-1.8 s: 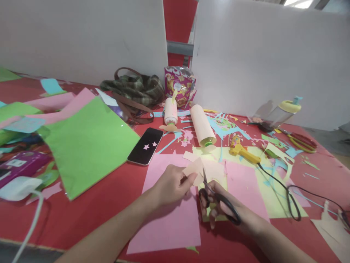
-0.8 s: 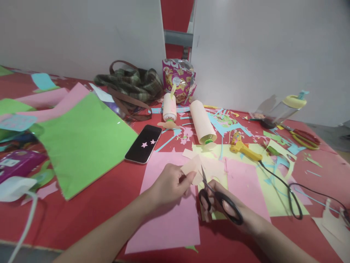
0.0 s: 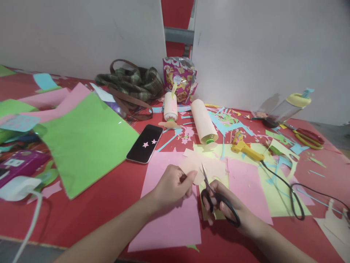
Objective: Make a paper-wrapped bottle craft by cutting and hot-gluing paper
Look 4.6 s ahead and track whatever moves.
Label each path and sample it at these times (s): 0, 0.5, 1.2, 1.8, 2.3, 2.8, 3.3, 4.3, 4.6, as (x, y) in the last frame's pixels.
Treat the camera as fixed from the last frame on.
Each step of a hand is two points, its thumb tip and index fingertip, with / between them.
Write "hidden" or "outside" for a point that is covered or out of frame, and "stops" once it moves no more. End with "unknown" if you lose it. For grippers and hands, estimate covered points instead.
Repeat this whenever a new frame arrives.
rounded beige paper strip: (192, 167) (191, 167) (191, 169) (192, 171) (194, 173) (195, 176) (196, 177) (197, 179) (198, 180)
left hand: (197, 172)/(188, 201) (196, 172)/(187, 199) (197, 174)/(185, 202) (198, 175)/(189, 196) (198, 177)/(190, 200) (201, 183)/(196, 197) (203, 184)/(200, 199) stops
right hand: (223, 206)/(217, 202) (221, 208)/(217, 201) (221, 207)/(216, 201) (221, 206)/(216, 201) (221, 207)/(215, 202) (218, 208)/(214, 203) (217, 209)/(214, 204) (213, 205)/(211, 203) (212, 204)/(213, 201)

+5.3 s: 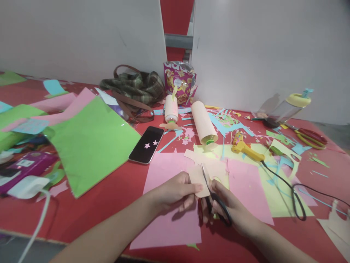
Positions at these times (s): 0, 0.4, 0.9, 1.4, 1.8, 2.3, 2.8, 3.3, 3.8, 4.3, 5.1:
black-handled scissors: (211, 193) (210, 193) (210, 193) (211, 192) (214, 189) (222, 186) (224, 184) (227, 183) (224, 184) (214, 189) (210, 191)
rounded beige paper strip: (199, 180) (199, 181) (199, 183) (200, 184) (201, 185) (204, 209) (204, 198) (207, 189) (207, 186) (195, 167) (196, 171)
left hand: (204, 188)/(198, 204) (204, 188)/(201, 201) (205, 191)/(207, 201) (207, 191)/(200, 208) (206, 192)/(200, 209) (208, 217)/(201, 231) (208, 198)/(203, 212) (210, 185)/(209, 197) (207, 183)/(201, 198) (192, 166)/(188, 180) (194, 169)/(189, 184)
right hand: (210, 202)/(212, 199) (210, 200)/(212, 200) (209, 200)/(213, 200) (210, 200)/(213, 199) (212, 195)/(213, 196) (213, 198)/(223, 185) (213, 193)/(226, 184) (214, 189)/(229, 184) (213, 189)/(226, 185) (223, 202)/(215, 193) (224, 210)/(211, 199)

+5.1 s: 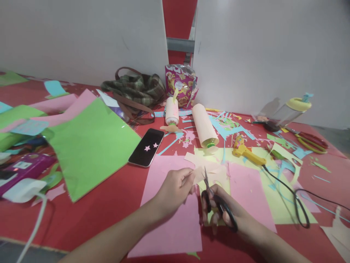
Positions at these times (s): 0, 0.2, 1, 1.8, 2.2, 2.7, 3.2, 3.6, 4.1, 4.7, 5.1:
black-handled scissors: (212, 197) (211, 197) (210, 195) (210, 196) (210, 196) (211, 195) (211, 195) (211, 196) (212, 194) (216, 191) (225, 191)
rounded beige paper strip: (197, 175) (198, 175) (197, 174) (195, 174) (194, 174) (194, 174) (195, 175) (196, 176) (198, 181) (200, 181) (207, 205)
left hand: (195, 174)/(190, 189) (196, 175)/(190, 190) (193, 173)/(190, 189) (192, 171)/(188, 188) (194, 171)/(188, 188) (195, 171)/(187, 187) (194, 173)/(188, 189) (196, 174)/(189, 190) (198, 178)/(191, 194) (199, 179)/(193, 195) (213, 199)/(209, 218)
right hand: (226, 218)/(213, 205) (226, 217)/(212, 205) (223, 212)/(214, 206) (216, 209)/(215, 205) (214, 207)/(218, 201) (213, 206)/(218, 201) (217, 210)/(217, 201) (221, 212)/(216, 201) (221, 208)/(217, 203) (221, 200)/(220, 196) (214, 202)/(227, 193)

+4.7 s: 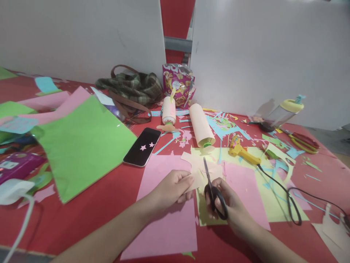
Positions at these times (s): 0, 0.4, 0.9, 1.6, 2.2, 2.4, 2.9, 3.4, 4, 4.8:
black-handled scissors: (212, 190) (221, 190) (217, 189) (214, 174) stops
rounded beige paper strip: (196, 180) (202, 204) (203, 197) (195, 183) (191, 195) (190, 194) (187, 190) stops
yellow hot glue gun: (243, 153) (243, 153) (243, 153) (243, 153) (241, 151) (240, 151) (260, 151) (255, 157) (249, 162) (229, 170)
left hand: (194, 178)/(188, 195) (209, 198)/(205, 218) (201, 193)/(199, 211) (192, 180)/(190, 187) (188, 190)/(193, 194) (188, 187)/(193, 190) (187, 170)/(192, 160) (193, 140)/(205, 133) (199, 135)/(205, 127) (204, 138)/(205, 126)
right hand: (216, 199)/(215, 195) (210, 201)/(223, 191) (210, 196)/(220, 186) (229, 168)/(227, 165) (248, 160)/(245, 152) (248, 159)/(246, 150) (249, 166)/(250, 164) (241, 167)/(245, 178) (234, 173)/(230, 164) (224, 177)/(224, 172)

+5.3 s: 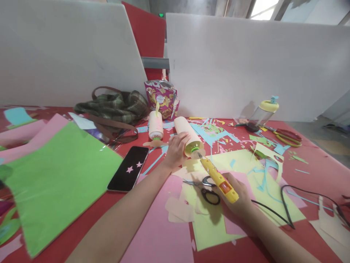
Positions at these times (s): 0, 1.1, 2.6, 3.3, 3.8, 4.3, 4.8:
rounded beige paper strip: (180, 209) (180, 209) (177, 208) (181, 214) (207, 151) (197, 149) (196, 149)
yellow hot glue gun: (219, 180) (217, 180) (242, 176) stops
left hand: (193, 151)/(191, 137) (191, 148)/(188, 135) (190, 149)/(186, 135) (190, 149)/(187, 135) (191, 148)/(185, 134) stops
right hand: (216, 186)/(219, 184) (217, 187)/(222, 190) (188, 207)/(185, 209) (186, 205)/(183, 209) (208, 151)/(208, 154) (202, 151)/(201, 154) (200, 153)/(199, 155)

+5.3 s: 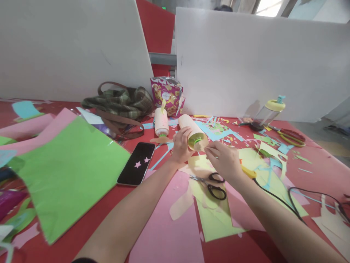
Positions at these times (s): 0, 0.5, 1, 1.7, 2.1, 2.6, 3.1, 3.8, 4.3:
rounded beige paper strip: (203, 145) (203, 145) (204, 145) (203, 145) (204, 146) (203, 146) (208, 121) (220, 122) (211, 101)
large bottle wrapped in beige paper: (191, 131) (191, 131) (192, 131) (192, 131) (192, 132) (192, 131) (192, 128) (200, 130) (198, 134)
left hand: (198, 145)/(193, 131) (198, 145)/(192, 131) (197, 145)/(193, 131) (197, 145)/(193, 131) (199, 146)/(194, 132) (197, 145)/(193, 131) (201, 137)/(189, 116) (208, 139)/(201, 118) (207, 134)/(196, 118)
right hand: (208, 150)/(207, 152) (208, 150)/(208, 152) (209, 149)/(209, 152) (210, 148)/(211, 151) (210, 147)/(213, 151) (207, 156)/(205, 153) (205, 158)/(206, 140) (207, 151)/(211, 129) (204, 155)/(205, 135)

